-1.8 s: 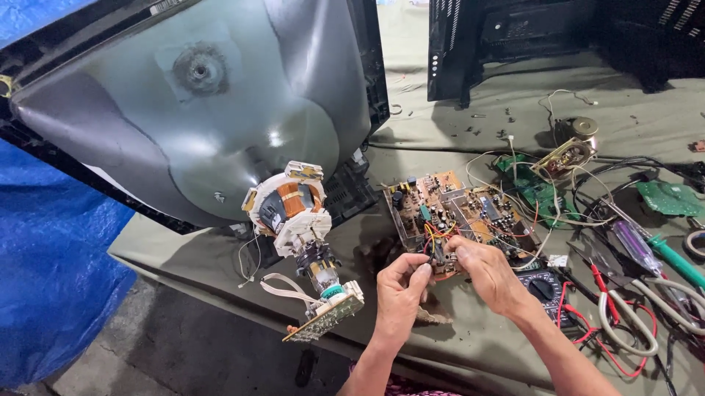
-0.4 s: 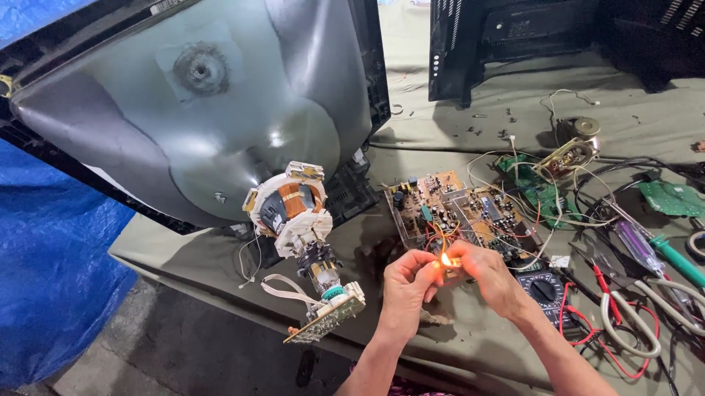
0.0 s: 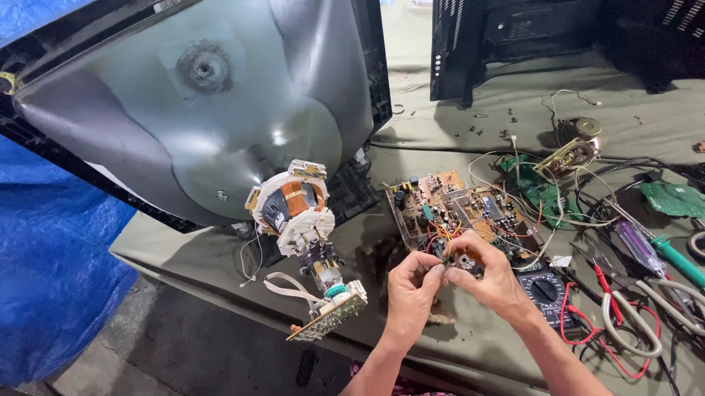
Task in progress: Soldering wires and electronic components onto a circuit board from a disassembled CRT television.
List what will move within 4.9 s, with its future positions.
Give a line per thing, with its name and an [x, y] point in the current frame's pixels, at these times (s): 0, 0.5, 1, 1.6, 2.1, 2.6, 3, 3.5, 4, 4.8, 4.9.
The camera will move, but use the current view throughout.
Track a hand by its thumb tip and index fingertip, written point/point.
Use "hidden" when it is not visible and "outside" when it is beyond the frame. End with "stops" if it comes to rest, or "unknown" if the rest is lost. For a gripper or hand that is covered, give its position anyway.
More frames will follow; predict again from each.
yellow cigarette lighter: [466, 263] [479, 261] [476, 264] [463, 268] [470, 244] [470, 241] [470, 248] stops
bunch of red, yellow and orange wires: [441, 244] [440, 243] [440, 241] [438, 237] [445, 230] [444, 229] [443, 230] stops
left hand: [444, 265]/[444, 270] [438, 267]/[438, 271] [431, 267]/[432, 265] [430, 253]/[429, 261] [440, 231]/[441, 235] [444, 240]/[441, 228] [444, 238]/[442, 236] [438, 242]/[442, 244] [443, 246]/[443, 245] [440, 255]/[438, 244] [445, 256]/[443, 247]
right hand: [446, 271]/[446, 256] [449, 259]/[440, 255] [446, 260]/[440, 259] [461, 237]/[436, 239] [460, 221]/[447, 219] [484, 231]/[450, 223] [479, 237]/[445, 226] [476, 236]/[447, 234] [477, 243]/[447, 238] [454, 249]/[447, 242] [453, 250]/[446, 241]

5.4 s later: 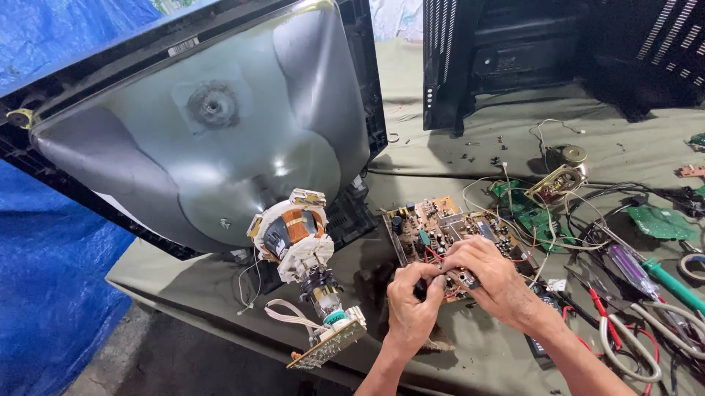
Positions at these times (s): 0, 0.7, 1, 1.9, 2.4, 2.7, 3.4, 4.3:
left hand: [439, 279]/[441, 277] [441, 278]/[445, 288] [442, 278]/[446, 290] [440, 279]/[440, 292] [438, 280]/[440, 292] [438, 281]/[441, 292] [437, 286]/[439, 288] [423, 280]/[431, 276]
right hand: [450, 278]/[444, 270] [469, 272]/[446, 273] [462, 270]/[448, 275] [447, 279]/[437, 277] [445, 275]/[439, 277] [447, 277]/[438, 276] [445, 280]/[446, 283] [460, 278]/[442, 265]

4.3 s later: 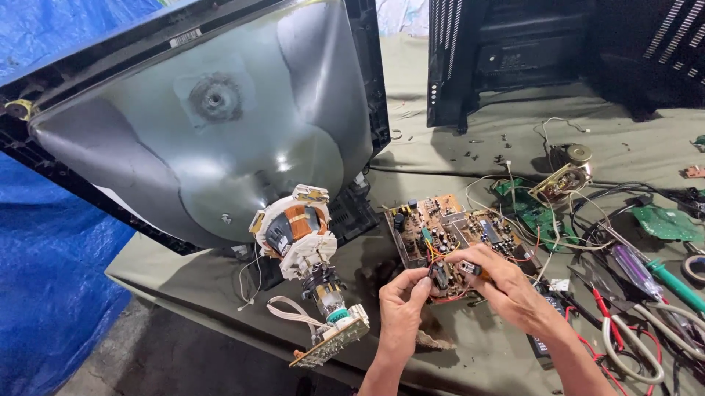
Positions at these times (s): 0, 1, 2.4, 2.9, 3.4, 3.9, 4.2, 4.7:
yellow cigarette lighter: [473, 270] hidden [465, 285] [471, 277] [472, 276] [462, 291] [459, 294] [454, 312]
left hand: [428, 278]/[435, 274] [425, 276]/[427, 275] [433, 280]/[433, 281] [435, 284]/[439, 285] [435, 280]/[439, 284] [438, 282]/[442, 285] [438, 285]/[440, 287] [423, 284]/[419, 285]
right hand: [465, 276]/[447, 263] [454, 265]/[444, 276] [447, 280]/[433, 259] [449, 278]/[435, 269] [450, 276]/[446, 273] [444, 284]/[447, 282] [444, 287]/[446, 282] [439, 302]/[430, 277]

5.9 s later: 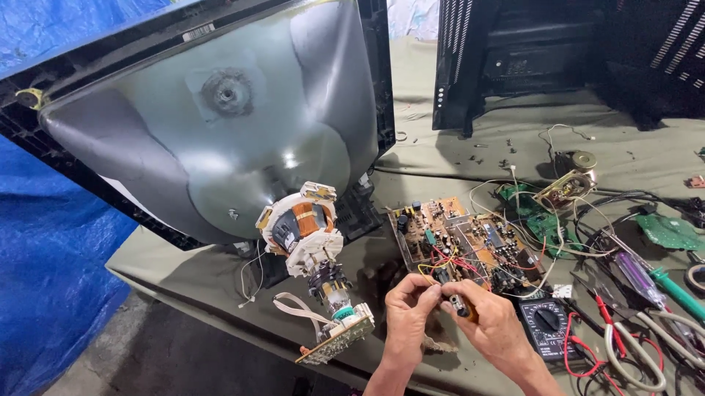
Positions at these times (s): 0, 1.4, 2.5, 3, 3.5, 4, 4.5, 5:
yellow cigarette lighter: [463, 307] [471, 302] [467, 303] [452, 316] [480, 322] [490, 310] [491, 301] [491, 298]
left hand: [439, 286]/[436, 289] [446, 292]/[444, 291] [442, 297]/[442, 295] [426, 301]/[425, 301] [437, 306]/[433, 305] [455, 312]/[455, 312] [462, 314]/[464, 313] [457, 315]/[461, 315]
right hand: [443, 308]/[443, 289] [451, 301]/[451, 290] [445, 300]/[452, 305] [435, 313]/[432, 304] [461, 316]/[452, 300] [467, 308]/[455, 297] [464, 300]/[464, 306] [465, 296]/[463, 305]

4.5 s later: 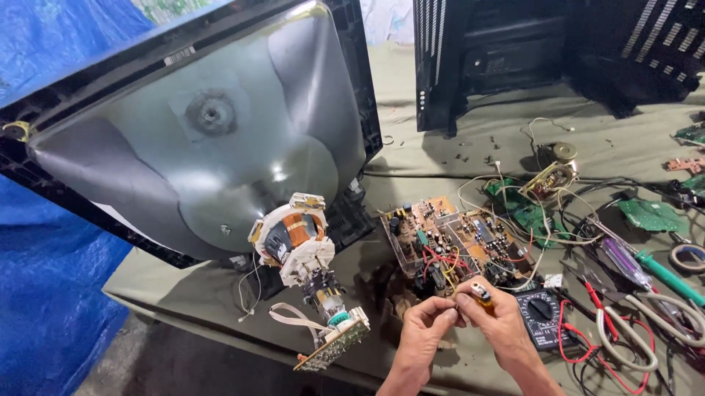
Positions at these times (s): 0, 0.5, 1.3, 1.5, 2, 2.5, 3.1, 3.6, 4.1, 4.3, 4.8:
yellow cigarette lighter: [483, 296] [482, 293] [472, 300] [474, 299] [473, 288] [471, 292] [466, 270] [436, 267] [427, 266] stops
bunch of red, yellow and orange wires: [443, 271] [442, 273] [442, 270] [442, 270] [441, 264] [442, 266] [433, 263] [425, 261] [423, 258] stops
left hand: [456, 310]/[458, 309] [451, 312]/[455, 312] [443, 309]/[447, 312] [445, 309]/[449, 310] [434, 297]/[436, 301] [442, 300]/[448, 306] [419, 283]/[425, 289] [410, 270]/[417, 277] stops
right hand: [457, 297]/[457, 303] [457, 293]/[455, 302] [449, 301]/[447, 302] [452, 299]/[448, 304] [451, 289]/[444, 289] [447, 293]/[446, 298] [461, 275]/[445, 253] [437, 265]/[435, 281] [436, 260]/[423, 273] [425, 267]/[428, 280] [435, 262]/[425, 275]

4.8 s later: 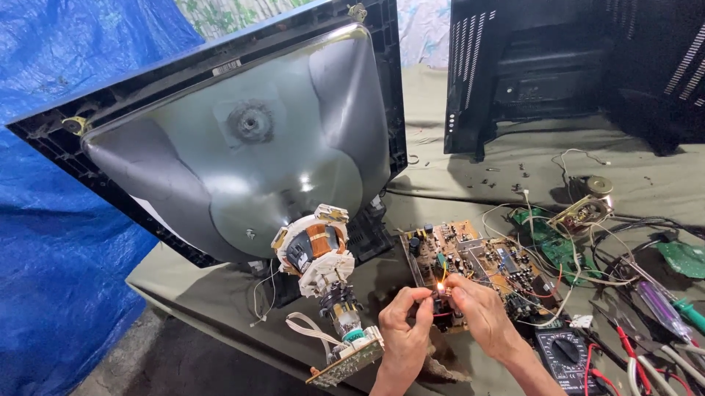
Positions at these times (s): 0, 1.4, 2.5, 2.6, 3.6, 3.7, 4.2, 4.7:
yellow cigarette lighter: [447, 291] [479, 298] [480, 315] [482, 317] [485, 321] [484, 319] [475, 325] [477, 340]
bunch of red, yellow and orange wires: [443, 280] [452, 289] [459, 291] stops
left hand: [428, 298]/[434, 299] [443, 315]/[451, 318] [451, 315]/[451, 319] [452, 317]/[452, 320] [455, 325]/[445, 301] [455, 325]/[446, 304] [450, 325]/[454, 317] [449, 319]/[453, 314]
right hand: [457, 288]/[445, 300] [453, 304]/[451, 307] [458, 316]/[459, 317] [458, 316]/[461, 316] [461, 324]/[449, 315] [461, 321]/[455, 323] [461, 323]/[459, 319] [467, 342]/[454, 317]

